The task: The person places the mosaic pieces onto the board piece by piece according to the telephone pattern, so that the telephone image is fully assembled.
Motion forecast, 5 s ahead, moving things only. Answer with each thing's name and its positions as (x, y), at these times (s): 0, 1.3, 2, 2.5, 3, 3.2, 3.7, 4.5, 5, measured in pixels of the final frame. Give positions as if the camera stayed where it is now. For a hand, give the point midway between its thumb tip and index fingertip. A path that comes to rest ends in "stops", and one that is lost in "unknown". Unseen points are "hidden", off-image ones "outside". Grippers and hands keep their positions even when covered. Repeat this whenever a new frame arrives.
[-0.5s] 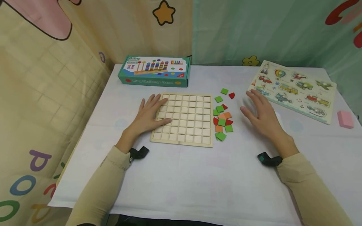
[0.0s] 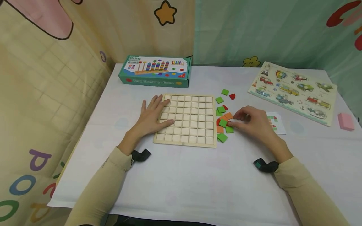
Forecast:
red quarter-circle tile: (229, 124) (227, 124) (199, 97) (177, 101) (174, 104) stops
right hand: (232, 121) (228, 124) (197, 97) (174, 97) (173, 101) (173, 101) (184, 95) (225, 91) (222, 89)

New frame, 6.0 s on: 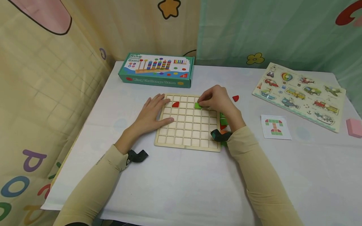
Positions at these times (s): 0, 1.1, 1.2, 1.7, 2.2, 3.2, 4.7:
green square tile: hidden hidden hidden (223, 102) (222, 101) (190, 103) (190, 105)
right hand: (197, 103) (198, 105) (201, 103) (221, 100) (222, 100) (191, 100) (206, 94)

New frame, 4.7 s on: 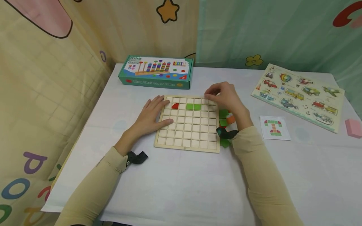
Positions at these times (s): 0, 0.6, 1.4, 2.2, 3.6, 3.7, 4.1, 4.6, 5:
red quarter-circle tile: (235, 99) (235, 99) (233, 100) (208, 101) (204, 107) stops
green square tile: (224, 112) (224, 112) (224, 112) (224, 112) (224, 112) (224, 112) (222, 108) (213, 107) (206, 111)
right hand: (205, 95) (238, 89) (231, 97) (206, 103) (222, 110) (222, 110) (221, 108) (212, 106) (205, 111)

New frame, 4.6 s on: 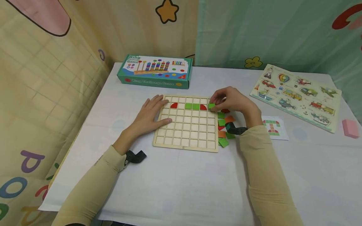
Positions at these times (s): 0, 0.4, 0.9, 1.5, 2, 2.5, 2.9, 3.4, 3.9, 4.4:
green square tile: (212, 107) (205, 111) (203, 114) stops
red quarter-circle tile: (225, 111) hidden hidden hidden (225, 110) (225, 108) (222, 102) (196, 120) (194, 126) (194, 127)
right hand: (210, 106) (204, 111) (202, 111) (203, 107) (219, 107) (225, 109) (218, 101) (196, 117) (195, 124) (194, 124)

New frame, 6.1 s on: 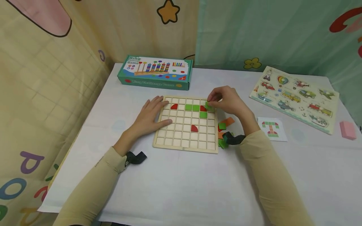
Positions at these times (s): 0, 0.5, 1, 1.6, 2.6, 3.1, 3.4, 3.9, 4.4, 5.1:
green square tile: (208, 106) (182, 104) stops
green square tile: (222, 126) (222, 126) (222, 126) (222, 126) (222, 126) (222, 123) (222, 117) (194, 102) (178, 105) (173, 112)
right hand: (207, 103) (182, 100) (183, 102) (182, 102) (219, 122) (220, 124) (219, 119) (190, 103) (176, 106) (171, 112)

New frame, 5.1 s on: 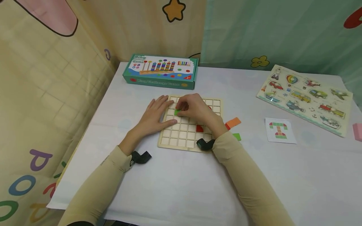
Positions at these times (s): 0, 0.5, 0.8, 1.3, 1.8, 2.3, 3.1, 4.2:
red quarter-circle tile: (227, 126) (227, 126) (227, 126) (227, 126) (227, 126) (227, 126) (226, 127) (205, 120)
right hand: (176, 112) (173, 114) (174, 112) (175, 111) (179, 106) (215, 110) (225, 126) (202, 117)

